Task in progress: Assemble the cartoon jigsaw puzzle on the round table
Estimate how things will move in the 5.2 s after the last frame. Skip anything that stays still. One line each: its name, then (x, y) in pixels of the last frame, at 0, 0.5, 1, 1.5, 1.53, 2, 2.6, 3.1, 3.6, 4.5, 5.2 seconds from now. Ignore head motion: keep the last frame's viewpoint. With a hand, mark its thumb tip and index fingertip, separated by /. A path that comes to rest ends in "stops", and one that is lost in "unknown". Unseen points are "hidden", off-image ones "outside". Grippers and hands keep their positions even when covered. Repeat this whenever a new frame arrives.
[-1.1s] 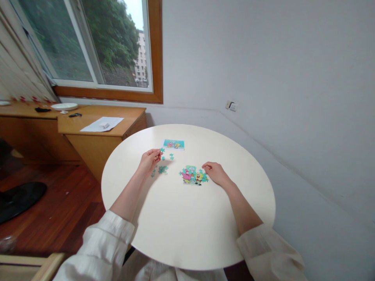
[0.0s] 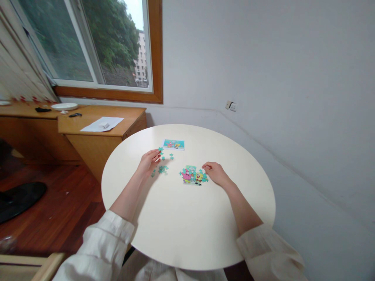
teal jigsaw piece: (161, 149) (160, 149) (160, 149) (161, 149) (161, 149) (161, 150) (166, 154) (174, 159) (183, 167) stops
left hand: (161, 151)/(158, 151) (160, 151)/(158, 151) (160, 151)/(158, 151) (161, 151)/(158, 151) (161, 151)/(159, 151) (161, 152)/(159, 152) (167, 155)/(165, 155) (174, 161)/(172, 160) (182, 167)/(181, 167) (182, 169)/(185, 170) (182, 167)/(184, 170)
right hand: (207, 169)/(201, 170) (207, 169)/(202, 170) (207, 169)/(202, 170) (207, 169)/(202, 170) (207, 169)/(202, 170) (207, 169)/(202, 170) (207, 169)/(202, 170) (206, 165)/(201, 165) (188, 167)/(186, 168) (190, 166)/(189, 170) (189, 165)/(186, 167)

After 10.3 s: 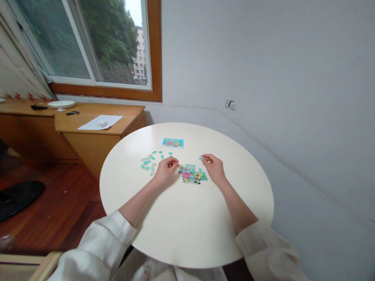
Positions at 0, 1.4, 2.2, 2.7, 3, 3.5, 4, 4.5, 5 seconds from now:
teal jigsaw piece: (200, 158) (197, 167) (198, 168) (198, 168) hidden hidden hidden hidden hidden
left hand: (177, 164)/(179, 164) (178, 165)/(179, 165) (177, 165)/(179, 166) (177, 165)/(178, 166) (177, 164)/(178, 165) (152, 149)/(155, 151) (141, 159)/(143, 158) (147, 165)/(145, 164) (147, 165)/(145, 164)
right hand: (201, 158)/(201, 157) (197, 168)/(196, 169) (197, 169)/(197, 168) (197, 170)/(197, 169) (197, 168)/(196, 168) (202, 165)/(200, 166) stops

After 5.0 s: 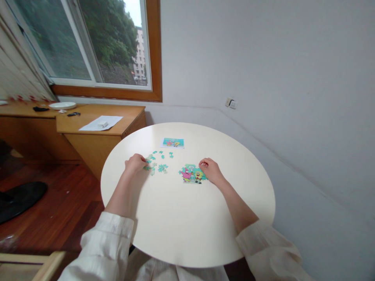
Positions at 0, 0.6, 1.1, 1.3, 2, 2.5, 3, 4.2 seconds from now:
pale green jigsaw piece: hidden (159, 161) (164, 164) (165, 164) (163, 165) (164, 164) (165, 164) (183, 169)
left hand: (147, 165)/(145, 163) (158, 162)/(157, 163) (162, 168)/(164, 168) (163, 168)/(164, 167) (162, 168)/(163, 166) (162, 168)/(164, 165) (164, 165)/(164, 165) (185, 172)/(182, 169)
right hand: (202, 166)/(199, 166) (201, 167)/(199, 167) (201, 167)/(198, 167) (201, 167)/(198, 167) (200, 167)/(198, 167) (200, 167)/(198, 167) (200, 167)/(198, 167) (185, 169)/(184, 171)

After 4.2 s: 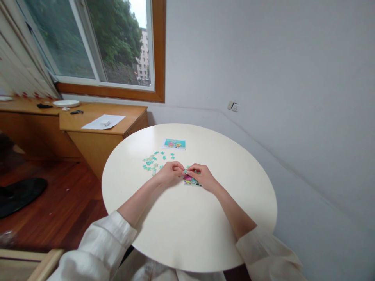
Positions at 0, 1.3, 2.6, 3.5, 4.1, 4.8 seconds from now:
pale green jigsaw piece: (185, 172) (178, 168) stops
left hand: (187, 175)/(184, 172) (179, 167)/(177, 165) (178, 168)/(178, 166) (178, 168)/(179, 168) stops
right hand: (187, 172)/(186, 173) (200, 167)/(198, 168) (195, 174)/(193, 169) (199, 170)/(193, 169) stops

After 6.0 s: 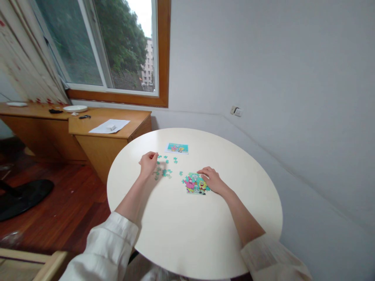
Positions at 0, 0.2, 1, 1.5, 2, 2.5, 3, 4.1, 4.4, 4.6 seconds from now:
pale green jigsaw piece: hidden hidden hidden hidden hidden hidden (160, 167) (174, 172) (181, 180) (183, 184)
left hand: (157, 153)/(158, 157) (153, 151)/(156, 157) (161, 169)/(159, 167) (158, 169)/(158, 168) (157, 169)/(158, 168) (158, 169)/(159, 167) (158, 170)/(159, 168) (175, 173)/(170, 175) (180, 183)/(181, 181) (181, 186)/(181, 185)

